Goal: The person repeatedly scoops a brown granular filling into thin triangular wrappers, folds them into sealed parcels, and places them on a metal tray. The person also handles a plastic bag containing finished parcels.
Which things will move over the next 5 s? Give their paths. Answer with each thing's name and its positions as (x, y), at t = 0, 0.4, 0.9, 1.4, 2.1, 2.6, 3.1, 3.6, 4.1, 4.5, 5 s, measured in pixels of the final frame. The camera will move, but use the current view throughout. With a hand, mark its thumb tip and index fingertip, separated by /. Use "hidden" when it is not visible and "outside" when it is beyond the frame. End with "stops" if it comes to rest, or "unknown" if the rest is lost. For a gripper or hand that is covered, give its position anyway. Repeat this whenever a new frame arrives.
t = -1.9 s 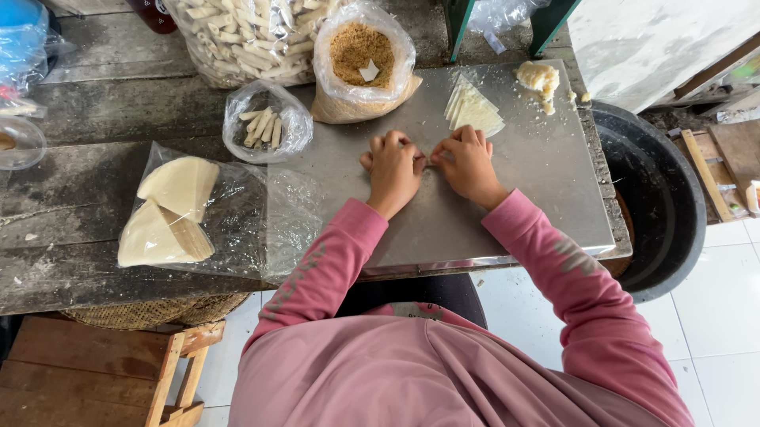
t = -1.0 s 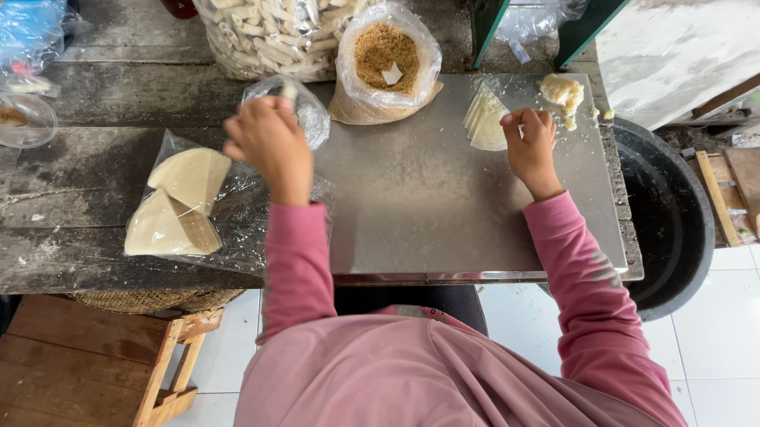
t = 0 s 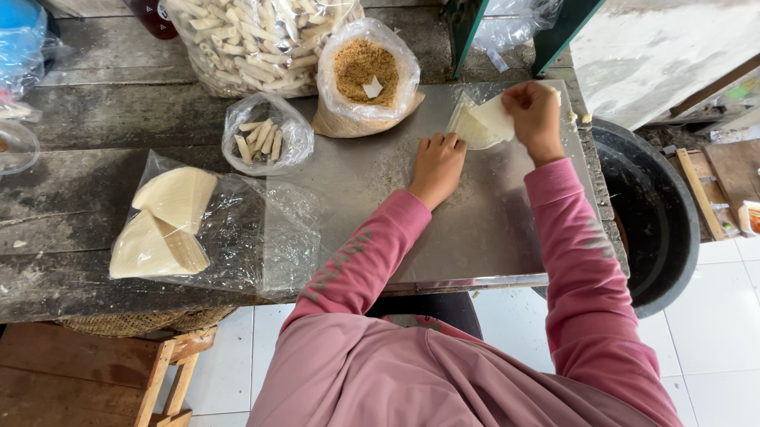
small white scoop: (373, 88) (373, 88) (364, 87) (361, 56) (371, 70) (440, 153) (429, 180) (484, 145) (363, 89) stops
thin triangular wrapper: (494, 115) (435, 172) (430, 176) (428, 172) (427, 173) (430, 175) (425, 175) (431, 177) (428, 173) (429, 174) (425, 169)
left hand: (451, 159)/(459, 150) (414, 151)/(422, 165) (416, 171)/(409, 162) (413, 173)/(408, 164) (409, 174)/(406, 163) (408, 177)/(407, 163) (410, 179)/(407, 164) (416, 174)/(409, 165) (418, 179)/(413, 163) (420, 179)/(417, 168) (419, 179)/(418, 171)
right hand: (505, 97)/(507, 93) (427, 148)/(428, 145) (370, 88)/(381, 69) (366, 49)/(354, 39) (372, 53)/(372, 49) (444, 139)/(443, 133) (437, 169)/(433, 165) (461, 125)/(462, 126) (441, 120)/(449, 120) (451, 182)/(457, 178) (435, 189)/(429, 177)

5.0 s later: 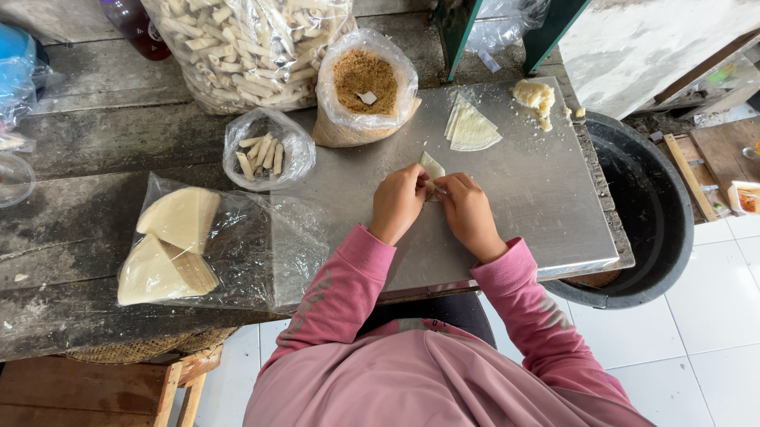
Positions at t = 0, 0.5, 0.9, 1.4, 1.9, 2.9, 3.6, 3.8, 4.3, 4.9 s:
thin triangular wrapper: (432, 176) (434, 177) (428, 176) (431, 175) (431, 176) (433, 173) (437, 164) (429, 157) hidden hidden
left hand: (426, 186)/(425, 178) (430, 193)/(424, 187) (429, 181)/(423, 175) (429, 181)/(424, 179) (433, 183)/(426, 181) (428, 174)/(425, 174) (433, 172)/(423, 163) (426, 159)/(419, 156) (260, 118)/(246, 121) (458, 152)/(453, 142)
right hand: (444, 195)/(438, 183) (438, 205)/(434, 190) (436, 183)/(434, 177) (439, 185)/(442, 181) (440, 188)/(443, 181) (439, 175)/(440, 172) (440, 129)/(449, 129) (460, 124)/(465, 124) (473, 122)/(479, 117) (463, 157)/(465, 141)

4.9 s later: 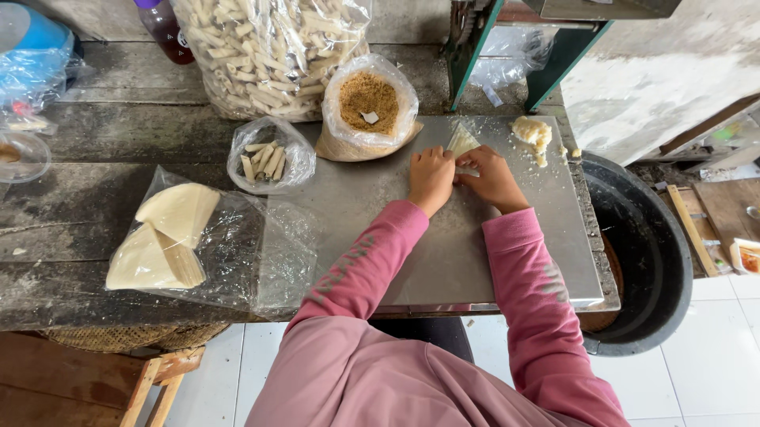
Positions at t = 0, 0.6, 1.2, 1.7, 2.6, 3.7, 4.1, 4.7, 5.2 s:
small white scoop: (369, 117) (369, 117) (369, 117) (364, 113) (361, 102) (415, 187) (421, 190) (379, 91) (361, 116)
thin triangular wrapper: (465, 154) (502, 131) (418, 195) (416, 191) (417, 189) (414, 193) (414, 193) (418, 192) (419, 189)
left hand: (453, 171)/(449, 161) (432, 169)/(438, 159) (402, 194)/(399, 189) (402, 196)/(396, 183) (402, 193)/(396, 181) (398, 199)/(395, 184) (399, 199)/(395, 184) (403, 192)/(401, 181) (411, 197)/(406, 195)
right hand: (458, 176)/(461, 161) (495, 135)/(496, 134) (415, 141)/(412, 139) (365, 119)/(371, 102) (361, 90)/(361, 88) (422, 178)/(423, 176) (427, 189)/(427, 185) (391, 74)/(393, 68) (436, 199)/(445, 190)

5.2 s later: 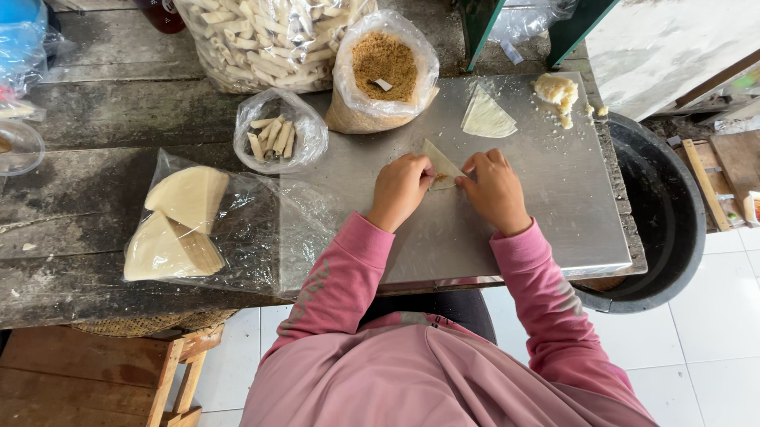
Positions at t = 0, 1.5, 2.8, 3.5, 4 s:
thin triangular wrapper: (441, 167) (430, 162) (432, 169) (428, 157) (253, 124)
left hand: (433, 177)/(428, 175) (431, 169)/(419, 169) (430, 168)/(426, 168) (430, 164)/(423, 154) (248, 132)/(241, 138)
right hand: (459, 178)/(469, 168) (433, 169)/(442, 164) (439, 168)/(441, 163) (445, 113)/(455, 113) (480, 110)/(487, 110)

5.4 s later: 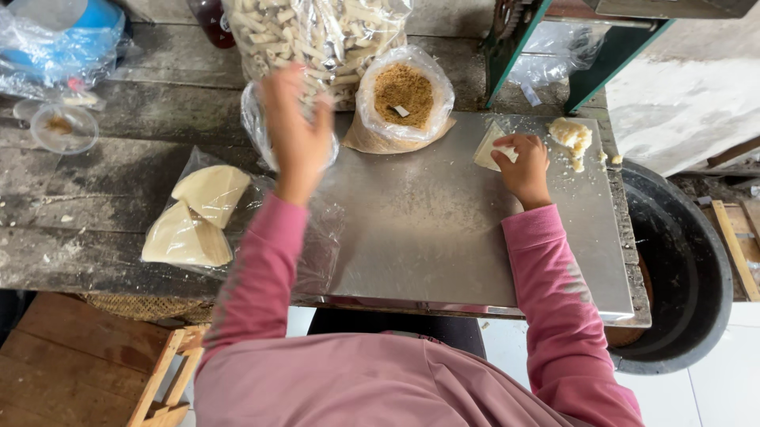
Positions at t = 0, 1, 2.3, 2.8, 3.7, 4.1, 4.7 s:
thin triangular wrapper: (496, 152) (544, 134) (430, 205) (423, 203) stops
thin stack of triangular wrappers: (489, 146) (518, 140) (487, 200) (446, 192) stops
left hand: (322, 95)/(301, 71) (490, 146)/(486, 137) (416, 199)/(410, 188) (410, 211)/(403, 195) stops
right hand: (494, 153)/(497, 145) (554, 125)/(552, 127) (475, 176)/(477, 171) (391, 111)/(407, 94) (400, 97)/(398, 99) (404, 89)/(394, 89) (393, 88)/(388, 82)

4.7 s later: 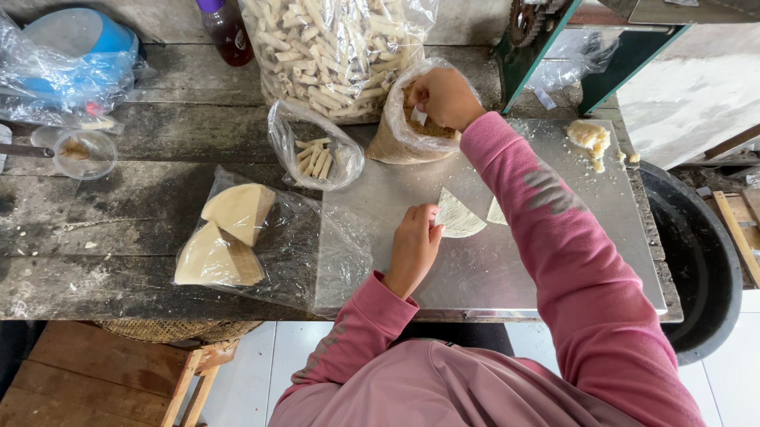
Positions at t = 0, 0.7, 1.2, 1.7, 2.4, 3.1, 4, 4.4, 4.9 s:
small white scoop: (419, 115) (432, 108) (459, 203) (448, 169) (433, 118) (469, 176) (427, 118) stops
right hand: (419, 106)/(413, 100) (436, 98)/(437, 94) (465, 192)/(462, 187) (465, 226)/(454, 216) (432, 100)/(427, 99) (480, 168)/(476, 166) (460, 111)/(472, 91) (477, 227)/(488, 218) (469, 223)/(474, 220)

